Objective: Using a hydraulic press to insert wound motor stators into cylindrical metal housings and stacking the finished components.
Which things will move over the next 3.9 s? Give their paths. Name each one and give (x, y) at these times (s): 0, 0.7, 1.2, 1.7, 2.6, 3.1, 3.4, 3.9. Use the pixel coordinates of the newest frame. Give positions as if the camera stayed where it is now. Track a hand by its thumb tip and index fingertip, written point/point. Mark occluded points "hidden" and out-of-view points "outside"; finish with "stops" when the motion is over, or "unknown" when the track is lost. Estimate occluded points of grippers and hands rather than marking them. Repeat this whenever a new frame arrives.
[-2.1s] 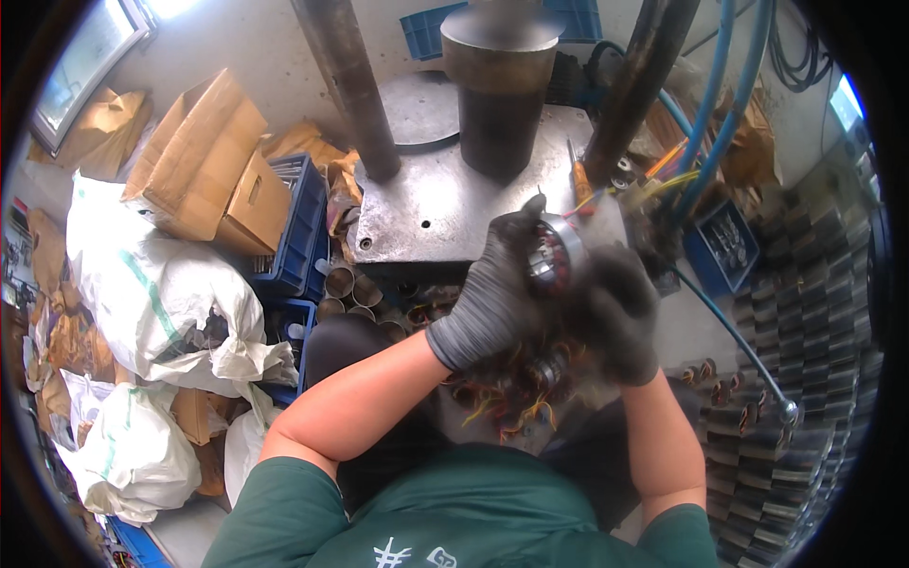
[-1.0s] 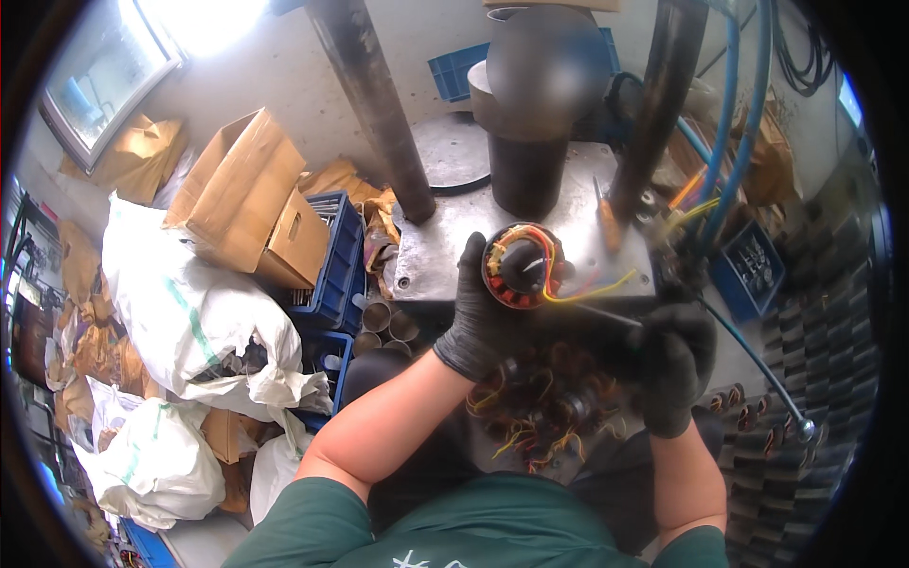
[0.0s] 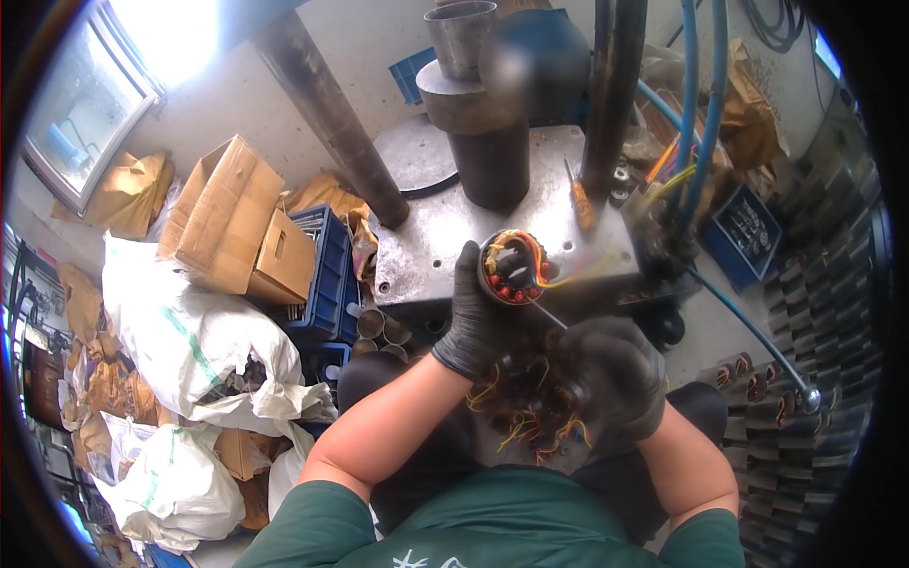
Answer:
wound motor stator with coloured wires: (513, 268) (496, 261) (487, 272) (526, 265) (564, 306) (553, 309) (554, 303) (571, 298)
thin metal rod tool: (551, 317) (588, 308) hidden hidden hidden hidden hidden hidden
left hand: (460, 238)/(529, 243) (435, 236)/(516, 228) (415, 237)/(516, 234) (534, 295)/(527, 245) (557, 317)/(575, 292) (556, 315)/(554, 277) (552, 302)/(546, 260) (571, 333)/(583, 251)
right hand: (584, 356)/(580, 345) (621, 325)/(615, 312) (562, 303)/(552, 287) (565, 269)/(533, 264) (588, 289)/(564, 276) (552, 333)/(555, 287) (542, 338)/(549, 283) (578, 303)/(570, 259)

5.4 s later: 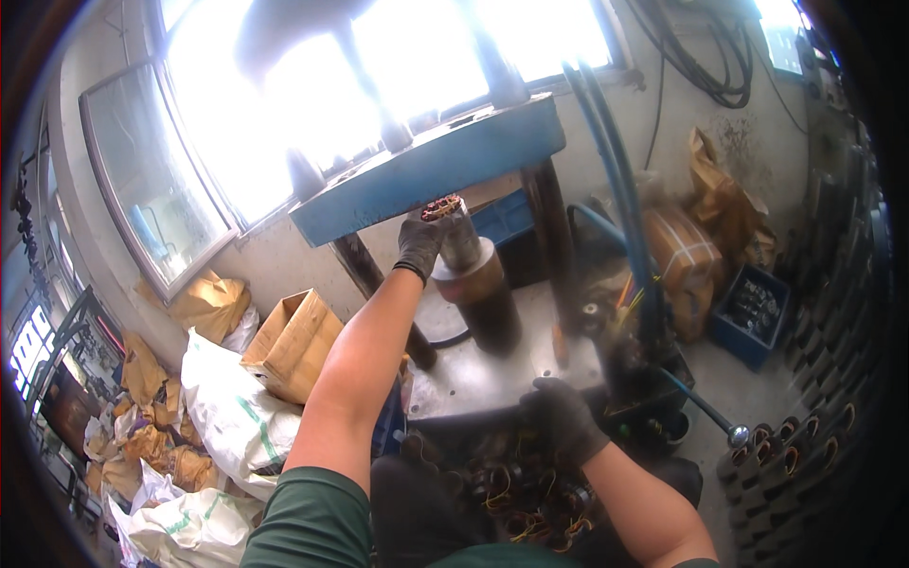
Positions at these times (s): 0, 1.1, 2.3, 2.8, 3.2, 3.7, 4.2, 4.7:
shiny steel cylindrical housing: hidden hidden (388, 529) (359, 386) (378, 273) (386, 226) (398, 192) (423, 169)
blue press lever with metal knob: (699, 399) (699, 399) (694, 323) (692, 319) (684, 319) stops
left hand: (457, 213)/(444, 208) (414, 301)/(392, 278) (376, 526)/(373, 528) (344, 391)/(368, 372) (376, 278)/(391, 273) (397, 212)/(375, 219) (397, 178)/(400, 184) (433, 163)/(429, 166)
right hand: (543, 382)/(535, 387) (574, 395)/(562, 388) (733, 270)/(743, 251) (737, 268)/(761, 244) (727, 279)/(760, 251) (725, 279)/(755, 250) (722, 281)/(750, 249) (727, 279)/(737, 251)

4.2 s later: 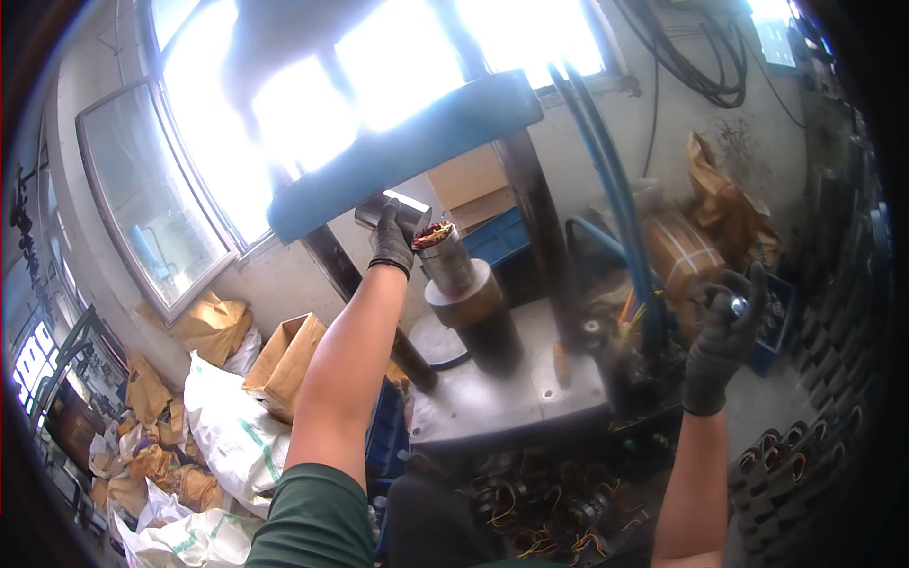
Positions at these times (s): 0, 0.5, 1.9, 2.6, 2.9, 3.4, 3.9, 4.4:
shiny steel cylindrical housing: (393, 213) (417, 190) (427, 208) (440, 204) (442, 200) (439, 207) (446, 207) (448, 205)
short grey metal guide sleeve: (447, 267) (447, 267) (456, 270) (464, 270) (466, 270) (461, 274) (467, 272) (468, 269)
blue press lever with metal knob: (682, 341) (686, 341) (681, 403) (698, 433) (701, 433) (701, 431) (700, 370) (701, 428)
left hand: (392, 200)/(396, 205) (426, 184)/(422, 186) (455, 245)/(429, 241) (468, 242)/(440, 235) (475, 243)/(443, 229) (472, 245)/(440, 227) (476, 244)/(439, 225) (468, 230)/(444, 216)
right hand: (726, 295)/(753, 260) (731, 293)/(741, 263) (700, 458)/(708, 427) (698, 511)/(707, 508) (703, 503)/(712, 503) (706, 501)/(711, 497) (729, 315)/(722, 308) (693, 516)/(699, 495)

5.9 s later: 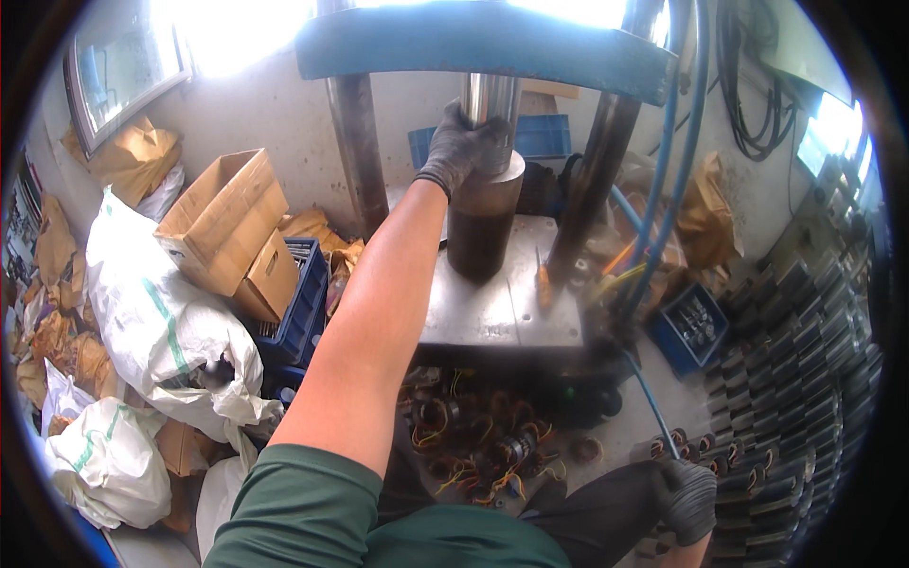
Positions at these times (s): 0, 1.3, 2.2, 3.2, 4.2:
shiny steel cylindrical housing: (491, 106) (493, 117) (496, 119) (464, 276) (457, 296)
blue press lever with metal knob: (653, 406) (659, 401) (672, 379) (667, 384) (689, 397)
left hand: (506, 124)/(476, 108) (509, 139)/(482, 123) (511, 134)/(472, 111) (472, 272)/(459, 261) (444, 261)/(432, 249)
right hand: (657, 475)/(662, 471) (671, 473)/(669, 460) (716, 396)/(716, 386) (679, 412)/(684, 393) (459, 333)/(469, 274)

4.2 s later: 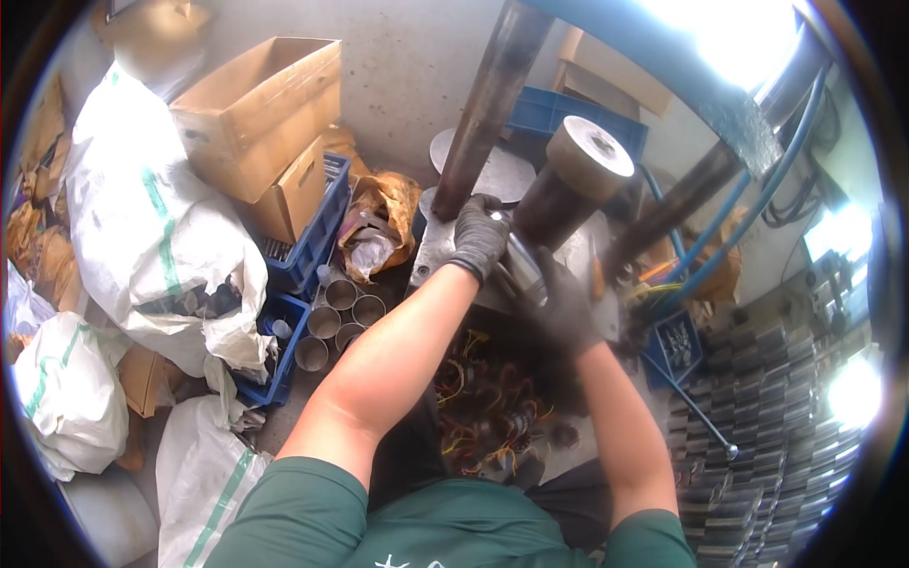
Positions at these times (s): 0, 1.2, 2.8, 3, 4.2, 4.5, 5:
shiny steel cylindrical housing: (518, 264) (592, 284) outside outside outside outside hidden
left hand: (511, 223)/(497, 207) (545, 214)/(546, 218) (495, 398)/(492, 385) (486, 368)/(480, 353) (503, 392)/(507, 381) (569, 382)/(571, 371) (569, 386)/(567, 367)
right hand: (516, 303)/(541, 247) (615, 225)/(627, 208) outside outside (582, 525)/(577, 523) (643, 459)/(636, 450) (564, 396)/(548, 393)

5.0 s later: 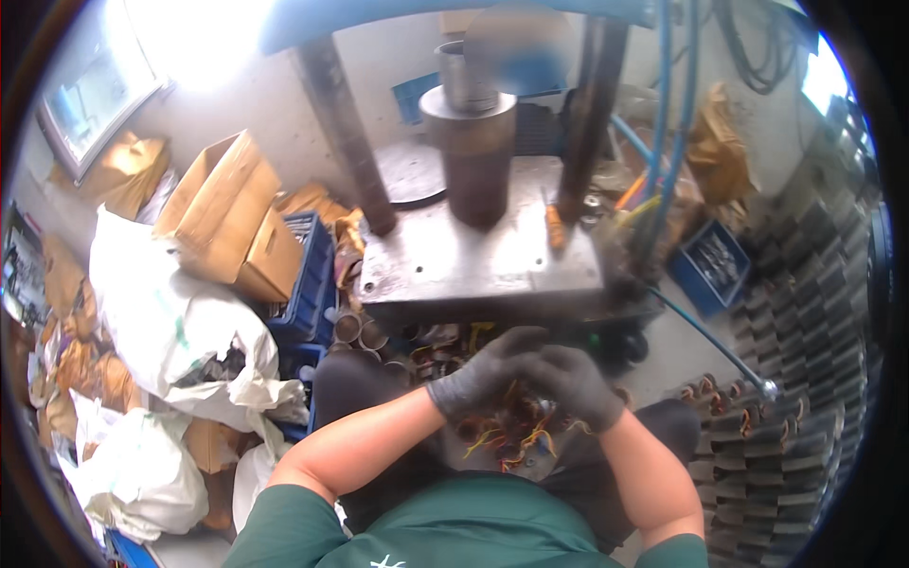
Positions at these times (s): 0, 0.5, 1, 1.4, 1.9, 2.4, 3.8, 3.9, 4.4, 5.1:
left hand: (536, 357)/(545, 336) (543, 363)/(545, 361) (518, 318)/(531, 338) (518, 327)/(526, 324) (528, 315)/(526, 317) (517, 290)/(511, 300) (548, 340)/(550, 331) (552, 338)/(555, 330) (557, 330)/(561, 325) (566, 325)/(565, 315)
right hand: (528, 370)/(518, 370) (548, 360)/(549, 375) (556, 350)/(553, 367) (498, 392)/(498, 396) (478, 391)/(480, 395) (477, 391)/(476, 396) (521, 372)/(517, 367) (520, 388)/(517, 375) (549, 371)/(543, 353) (538, 357)/(538, 346)

